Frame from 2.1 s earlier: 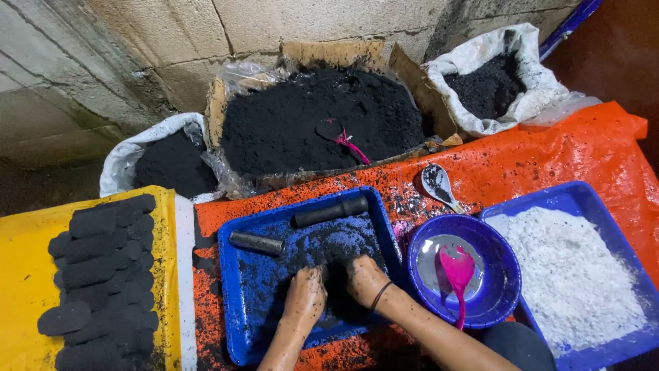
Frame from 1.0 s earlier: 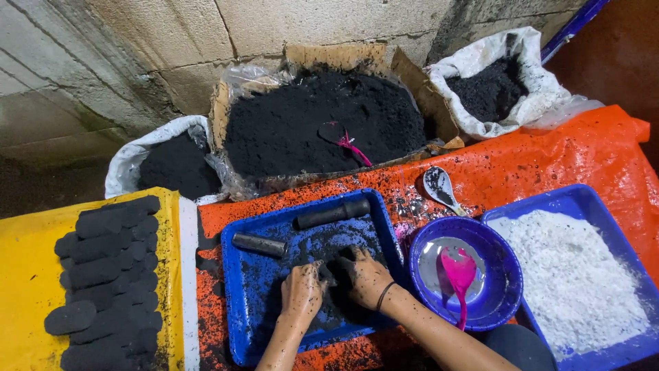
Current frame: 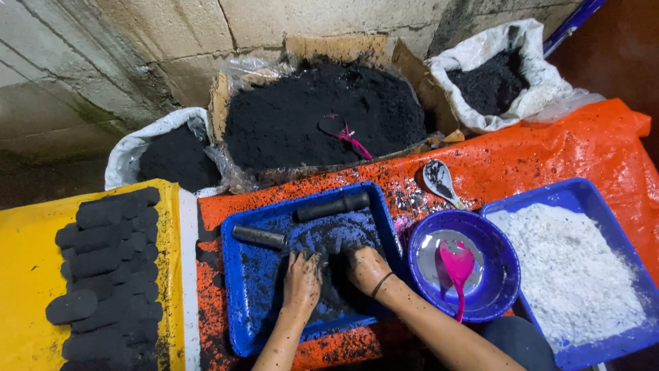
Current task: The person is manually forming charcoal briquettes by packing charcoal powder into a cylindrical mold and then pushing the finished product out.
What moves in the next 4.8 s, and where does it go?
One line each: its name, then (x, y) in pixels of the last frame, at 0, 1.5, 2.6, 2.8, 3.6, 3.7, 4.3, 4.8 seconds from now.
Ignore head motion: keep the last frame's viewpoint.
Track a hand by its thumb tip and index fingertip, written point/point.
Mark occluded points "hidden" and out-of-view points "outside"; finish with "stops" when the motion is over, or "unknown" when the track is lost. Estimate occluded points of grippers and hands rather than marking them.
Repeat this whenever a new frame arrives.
left hand: (314, 267)/(319, 253) (324, 271)/(318, 248) (319, 275)/(325, 269) (324, 278)/(326, 265) (324, 280)/(331, 251) (321, 282)/(332, 258) (322, 266)/(319, 268) (329, 275)/(323, 246)
right hand: (354, 262)/(347, 261) (357, 269)/(349, 260) (355, 271)/(350, 273) (358, 265)/(356, 267) (354, 279)/(332, 260) (348, 277)/(331, 268) (363, 260)/(359, 261) (362, 258)/(356, 258)

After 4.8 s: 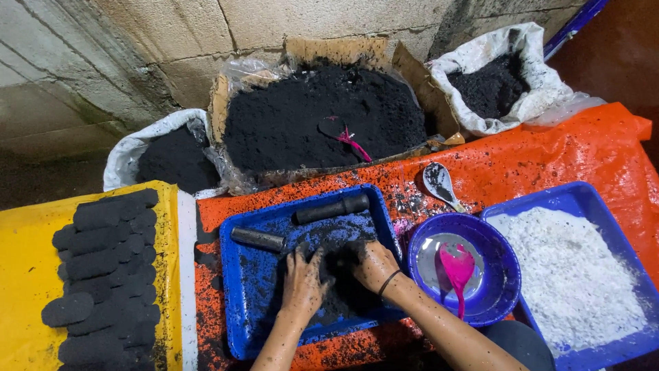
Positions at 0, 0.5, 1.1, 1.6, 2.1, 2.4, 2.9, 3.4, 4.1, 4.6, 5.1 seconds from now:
left hand: (328, 278)/(321, 248) (319, 281)/(321, 255) (315, 282)/(325, 281) (318, 272)/(317, 281) (328, 269)/(317, 271) (324, 290)/(324, 271) (310, 282)/(319, 275) (316, 276)/(318, 282) (325, 289)/(324, 261) (331, 287)/(335, 263) (342, 286)/(343, 272)
right hand: (361, 261)/(355, 260) (346, 280)/(331, 254) (356, 270)/(346, 269) (353, 258)/(360, 263) (355, 267)/(346, 252) (360, 278)/(345, 275) (366, 268)/(348, 262) (360, 264)/(359, 266) (354, 277)/(348, 280) (370, 261)/(362, 261) (365, 269)/(358, 263)

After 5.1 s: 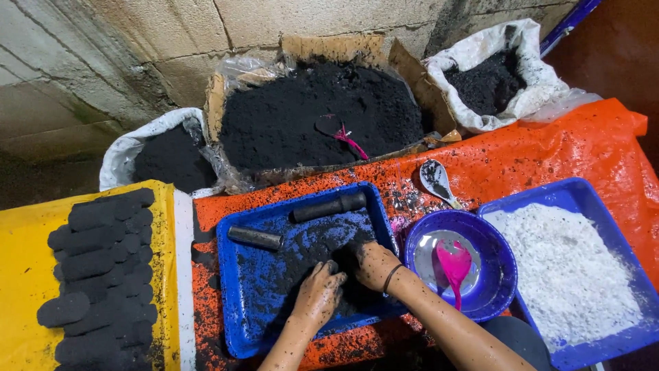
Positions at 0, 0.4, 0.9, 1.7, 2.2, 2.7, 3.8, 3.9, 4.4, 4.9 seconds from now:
damp black charcoal mixture: (347, 277) (347, 278) (344, 278) (344, 278) (337, 277) (332, 284) (314, 282) (313, 282) (326, 285) (328, 281)
left hand: (339, 283)/(340, 269) (334, 286)/(341, 273) (329, 279)/(329, 268) (334, 272)/(330, 278) (321, 283)/(312, 252) (307, 276)/(315, 280) (287, 267)/(293, 252) (285, 265)/(294, 248) (294, 269)/(300, 256) (305, 268)/(303, 257)
right hand: (362, 266)/(355, 260) (363, 265)/(352, 257) (363, 270)/(363, 267) (364, 271)/(361, 266) (344, 268)/(349, 267) (344, 273)/(337, 275) (309, 296)/(297, 272) (314, 291)/(297, 277) (341, 268)/(341, 263) (341, 265)/(334, 250)

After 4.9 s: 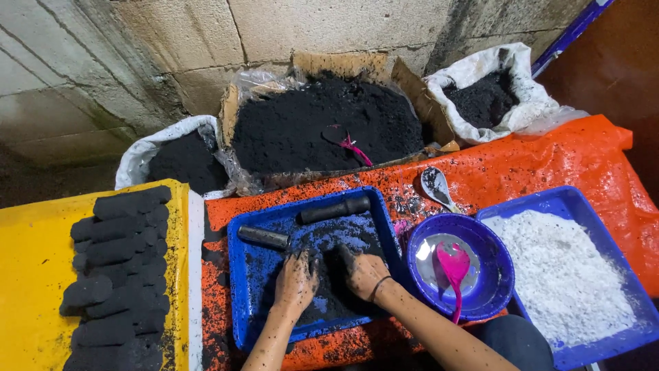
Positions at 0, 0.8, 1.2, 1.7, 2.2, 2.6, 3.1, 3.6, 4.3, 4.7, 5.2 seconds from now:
damp black charcoal mixture: (334, 279) (351, 283) (364, 283) (357, 288) (349, 284) (341, 283) (339, 286) (331, 277) (326, 275) (332, 279) (335, 278)
left hand: (312, 265)/(310, 255) (359, 302)/(360, 253) (358, 281)/(379, 263) (336, 270)/(346, 269) (338, 281)/(327, 264) (325, 296)/(335, 260) (322, 276)/(335, 260) (339, 284)/(311, 258) (339, 266)/(336, 250) (334, 267)/(309, 240) (325, 264)/(312, 239)
right hand: (346, 265)/(339, 251) (375, 297)/(368, 264) (375, 293)/(375, 286) (378, 281)/(377, 290) (355, 285)/(352, 253) (362, 297)/(347, 258) (355, 278)/(340, 261) (323, 310)/(322, 248) (324, 296)/(318, 254) (328, 282)/(313, 268) (348, 276)/(346, 277)

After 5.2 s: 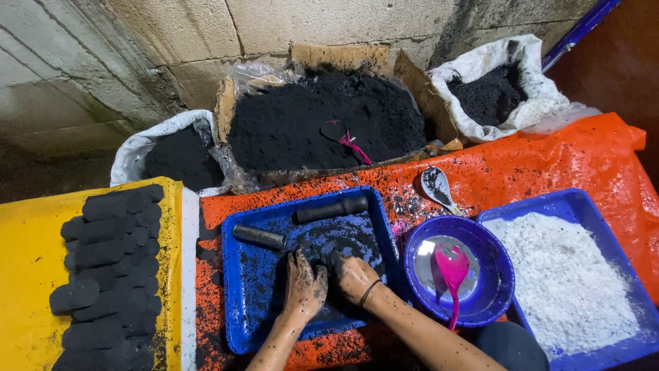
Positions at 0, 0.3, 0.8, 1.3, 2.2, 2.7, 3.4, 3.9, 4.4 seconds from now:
left hand: (319, 267)/(306, 241) (317, 274)/(309, 247) (338, 297)/(327, 252) (319, 285)/(321, 284) (327, 293)/(323, 250) (320, 274)/(324, 270) (323, 274)/(325, 258) (319, 267)/(315, 264) (314, 269)/(310, 259)
right hand: (344, 277)/(342, 278) (347, 265)/(345, 267) (349, 266)/(350, 269) (362, 272)/(359, 273) (346, 299)/(326, 257) (359, 270)/(357, 275) (337, 278)/(331, 274) (353, 266)/(352, 243) (339, 268)/(336, 264)

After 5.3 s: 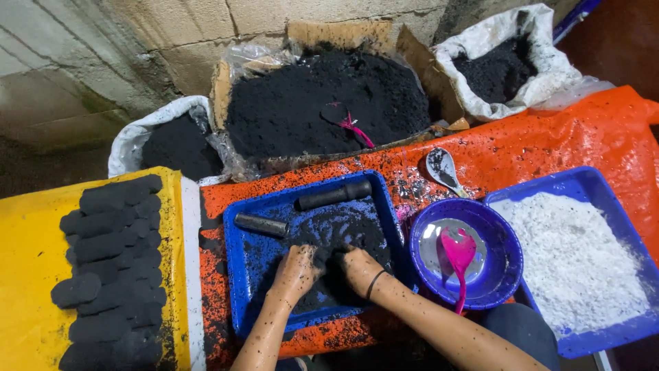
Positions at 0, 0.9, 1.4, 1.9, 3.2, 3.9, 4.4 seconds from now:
damp black charcoal mixture: (332, 271) (341, 268) (331, 264) (312, 268) (343, 266) (341, 255) (327, 252)
left hand: (322, 269)/(320, 261) (327, 264)/(316, 247) (316, 258)/(309, 240) (307, 255)/(290, 228) (349, 258)/(334, 230) (344, 251)/(329, 223) (322, 249)/(315, 233)
right hand: (345, 261)/(343, 257) (357, 273)/(355, 248) (330, 291)/(335, 227) (314, 310)/(307, 237) (356, 259)/(355, 248) (340, 277)/(339, 235) (323, 267)/(311, 235)

